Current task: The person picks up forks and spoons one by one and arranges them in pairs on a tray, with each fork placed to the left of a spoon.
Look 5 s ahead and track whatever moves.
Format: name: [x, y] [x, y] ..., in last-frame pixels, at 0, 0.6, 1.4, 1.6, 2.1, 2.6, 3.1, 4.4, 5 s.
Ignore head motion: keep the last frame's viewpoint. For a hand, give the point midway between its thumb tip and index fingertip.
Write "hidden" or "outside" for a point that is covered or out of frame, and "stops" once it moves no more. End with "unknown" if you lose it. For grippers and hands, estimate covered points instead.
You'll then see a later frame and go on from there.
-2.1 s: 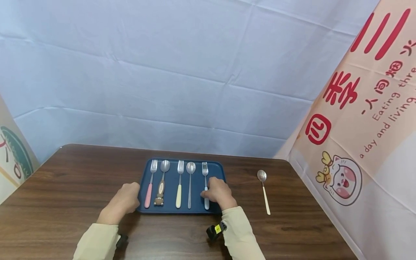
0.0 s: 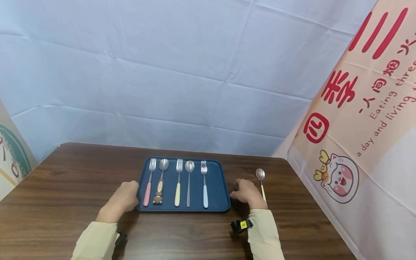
spoon with cream handle: [263, 189] [263, 189] [262, 189] [263, 189] [263, 189] [263, 189] [263, 188] [263, 181] [258, 182]
right hand: [238, 189] [252, 192] [269, 199] [269, 200] [268, 200] [268, 200] [269, 200] [274, 193] [269, 193]

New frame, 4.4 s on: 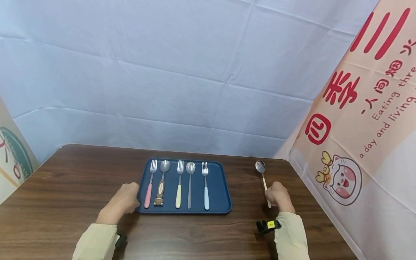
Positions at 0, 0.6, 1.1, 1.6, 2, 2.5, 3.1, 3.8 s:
spoon with cream handle: [265, 183] [259, 183] [247, 182] [234, 181] [227, 182] [220, 183] [218, 184] hidden
right hand: [275, 195] [270, 194] [257, 193] [241, 193] [234, 193] [228, 194] [225, 195] unknown

